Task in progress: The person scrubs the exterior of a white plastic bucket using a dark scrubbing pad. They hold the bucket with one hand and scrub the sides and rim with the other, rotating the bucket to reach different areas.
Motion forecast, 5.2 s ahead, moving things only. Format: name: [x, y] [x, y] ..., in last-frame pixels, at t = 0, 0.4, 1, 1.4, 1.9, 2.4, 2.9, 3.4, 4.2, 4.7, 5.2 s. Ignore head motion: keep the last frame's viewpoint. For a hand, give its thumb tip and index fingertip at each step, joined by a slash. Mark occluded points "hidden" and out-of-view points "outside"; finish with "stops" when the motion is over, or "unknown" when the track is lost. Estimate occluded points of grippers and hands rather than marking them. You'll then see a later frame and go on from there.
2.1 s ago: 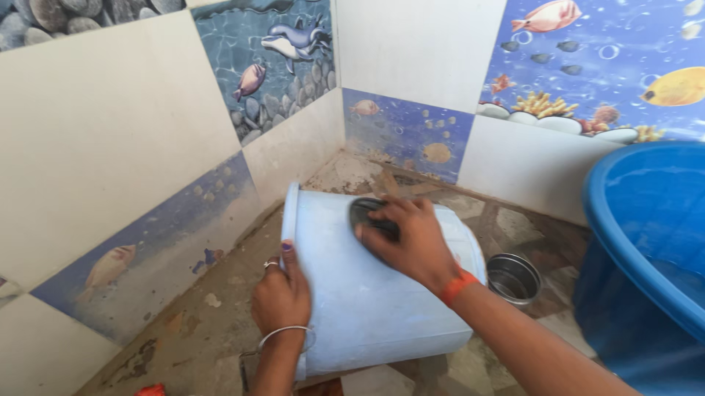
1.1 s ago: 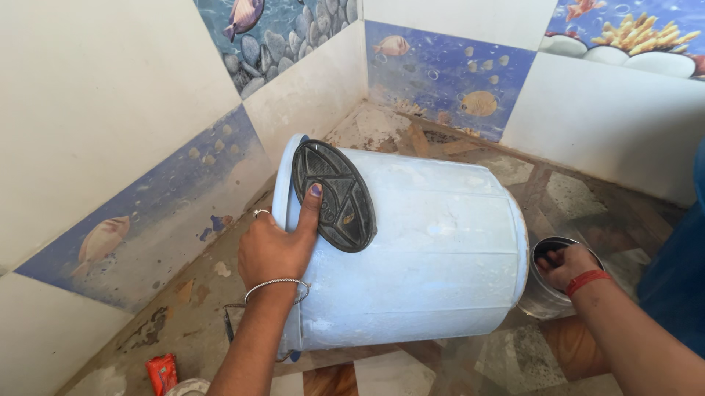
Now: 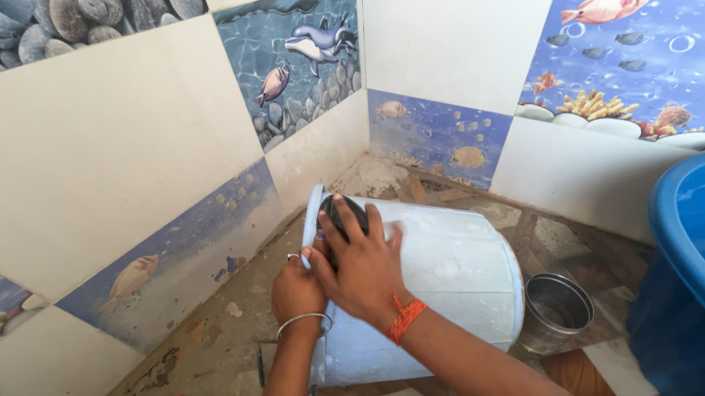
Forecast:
dark oval scrub brush: [344, 222] [336, 194] [312, 194] [311, 215] [357, 261] [338, 195] [333, 225] [361, 282] [389, 287] [382, 200] [427, 249]
left hand: [314, 244]/[312, 264] [291, 245]/[312, 276] [289, 271]/[315, 304] [293, 270]/[314, 301] [289, 252]/[311, 281] [291, 270]/[313, 306] [293, 272]/[316, 309] [292, 248]/[311, 278] [310, 255]/[296, 267] [310, 287]/[302, 306] [318, 275]/[314, 296]
right hand: [308, 255]/[324, 215] [316, 216]/[317, 170] [295, 215]/[298, 187] [300, 239]/[293, 200] [334, 285]/[335, 242] [325, 206]/[329, 181] [318, 244]/[319, 205] [339, 308]/[336, 263] [368, 310]/[367, 268] [364, 212]/[370, 189] [414, 275]/[411, 235]

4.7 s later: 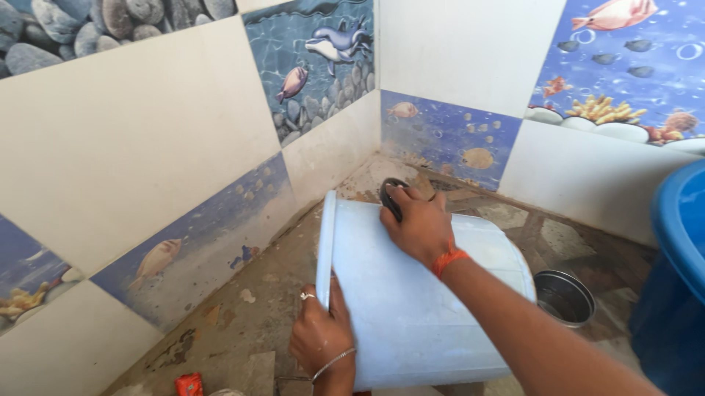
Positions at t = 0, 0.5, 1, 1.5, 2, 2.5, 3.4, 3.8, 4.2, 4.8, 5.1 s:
pale blue-white plastic bucket: [423, 295] [427, 296] [427, 297] [426, 297] [427, 297] [422, 302] [423, 305] [428, 307] [425, 309] [430, 325] [429, 323]
dark oval scrub brush: [401, 200] [443, 248] [393, 233] [503, 226] [395, 279] [485, 268] [423, 297] [454, 225] [504, 249] [402, 289] [353, 216]
left hand: [332, 278]/[323, 296] [339, 268]/[334, 288] [341, 259]/[330, 279] [336, 272]/[327, 290] [341, 274]/[332, 290] [338, 268]/[331, 291] [337, 273]/[330, 292] [338, 289]/[335, 311] [349, 264]/[323, 284] [316, 233]/[328, 271] [312, 246]/[325, 281]
right hand: [384, 211]/[390, 190] [429, 272]/[428, 234] [383, 253]/[379, 224] [486, 234]/[492, 209] [379, 310]/[372, 271] [462, 275]/[474, 250] [402, 312]/[408, 280] [439, 239]/[440, 212] [491, 266]/[496, 238] [382, 311]/[386, 276] [339, 228]/[344, 206]

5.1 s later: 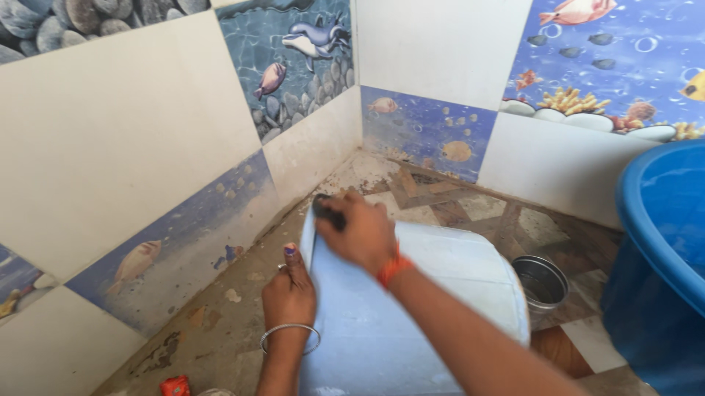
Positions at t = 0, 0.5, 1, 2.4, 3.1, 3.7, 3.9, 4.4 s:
pale blue-white plastic bucket: [410, 317] [411, 314] [412, 311] [410, 301] [410, 309] [412, 304] stops
dark oval scrub brush: [332, 215] [331, 282] [330, 248] [326, 248] [327, 253] [332, 251] [334, 210] [331, 249]
left hand: [292, 246]/[307, 281] [278, 249]/[310, 295] [278, 246]/[312, 278] [285, 245]/[313, 287] stops
right hand: [318, 227]/[323, 205] [315, 306]/[318, 271] [310, 259]/[324, 238] [311, 261]/[321, 242] [315, 265]/[321, 243] [319, 278]/[319, 249] [322, 226]/[319, 206] [316, 268]/[310, 248]

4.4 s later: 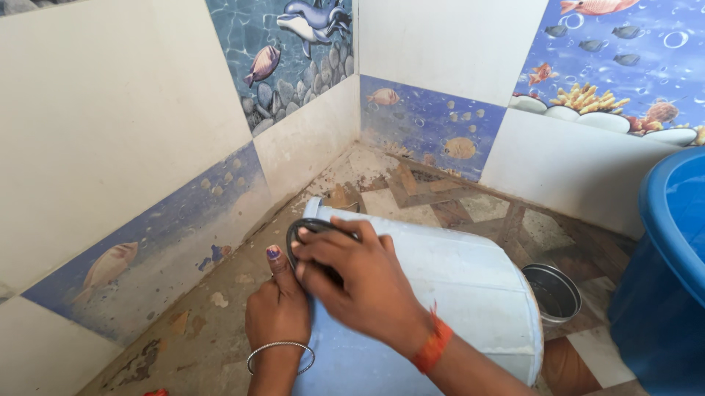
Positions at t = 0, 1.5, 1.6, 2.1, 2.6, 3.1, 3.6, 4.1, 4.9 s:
dark oval scrub brush: [323, 253] [346, 255] [365, 235] [496, 237] [385, 297] [501, 256] [385, 294] [486, 249] [508, 265]
left hand: [275, 247]/[299, 291] [293, 233]/[300, 277] [314, 244]/[295, 267] [316, 250]/[305, 268] [315, 248]/[302, 270] [317, 245]/[300, 267] [310, 245]/[310, 277] [315, 242]/[313, 278] [312, 241]/[297, 268]
right hand: [306, 275]/[299, 251] [330, 285]/[329, 241] [357, 264]/[355, 220] [480, 249]/[487, 222] [367, 330]/[362, 278] [483, 272]/[496, 239] [364, 328]/[364, 271] [471, 262]/[485, 231] [495, 281]/[504, 243]

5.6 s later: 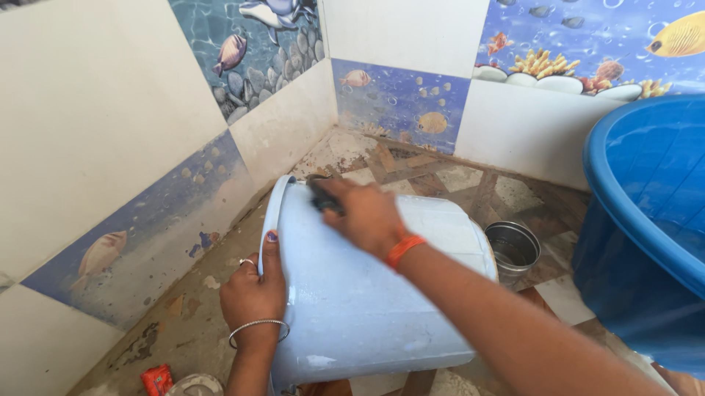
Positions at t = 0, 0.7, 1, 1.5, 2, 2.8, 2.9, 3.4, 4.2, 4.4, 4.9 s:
pale blue-white plastic bucket: [374, 282] [370, 298] [366, 297] [364, 285] [362, 276] stops
dark oval scrub brush: [326, 196] [435, 231] [437, 227] [319, 200] [261, 204] [261, 185] [257, 182] [262, 178] [271, 202] [266, 215] [263, 211]
left hand: [271, 235]/[255, 255] [284, 193]/[265, 230] [260, 203]/[265, 248] [245, 233]/[265, 274] [227, 240]/[255, 269] [212, 236]/[267, 280] [209, 235]/[266, 277] [214, 234]/[268, 278] [217, 232]/[275, 280] [221, 233]/[276, 271] [221, 234]/[278, 277]
right hand: [327, 217]/[319, 181] [429, 255]/[428, 211] [423, 248]/[424, 206] [318, 218]/[311, 185] [249, 216]/[254, 189] [253, 198]/[255, 185] [249, 196]/[249, 182] [253, 192]/[253, 176] [247, 207]/[271, 193] [247, 228]/[263, 199] [240, 214]/[256, 192]

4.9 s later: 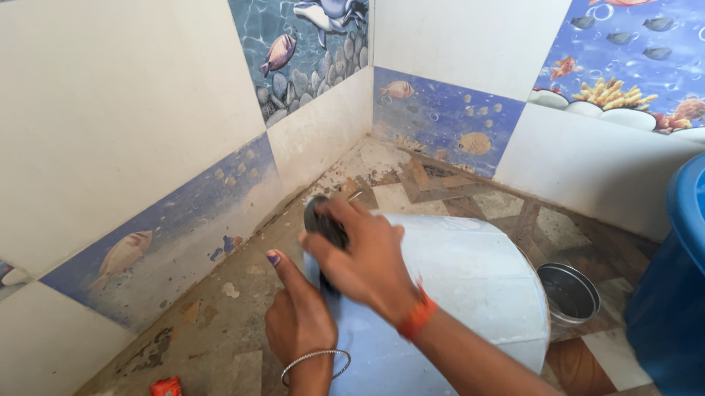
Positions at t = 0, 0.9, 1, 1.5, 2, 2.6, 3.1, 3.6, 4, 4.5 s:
dark oval scrub brush: [326, 232] [319, 202] [328, 220] [363, 219] [455, 209] [517, 232] [389, 260] [559, 252] [428, 290] [525, 263]
left hand: [276, 252]/[326, 302] [272, 254]/[320, 302] [270, 252]/[318, 296] [334, 245]/[321, 280] [330, 250]/[329, 282] [330, 249]/[329, 281] [331, 251]/[324, 277] [331, 250]/[323, 273] [330, 249]/[321, 277] [332, 250]/[325, 271]
right hand: [304, 235]/[317, 209] [302, 211]/[313, 190] [306, 234]/[316, 202] [357, 239]/[354, 206] [437, 225]/[435, 199] [500, 248]/[501, 216] [373, 296]/[375, 255] [538, 268]/[547, 236] [393, 324]/[403, 278] [503, 286]/[510, 252]

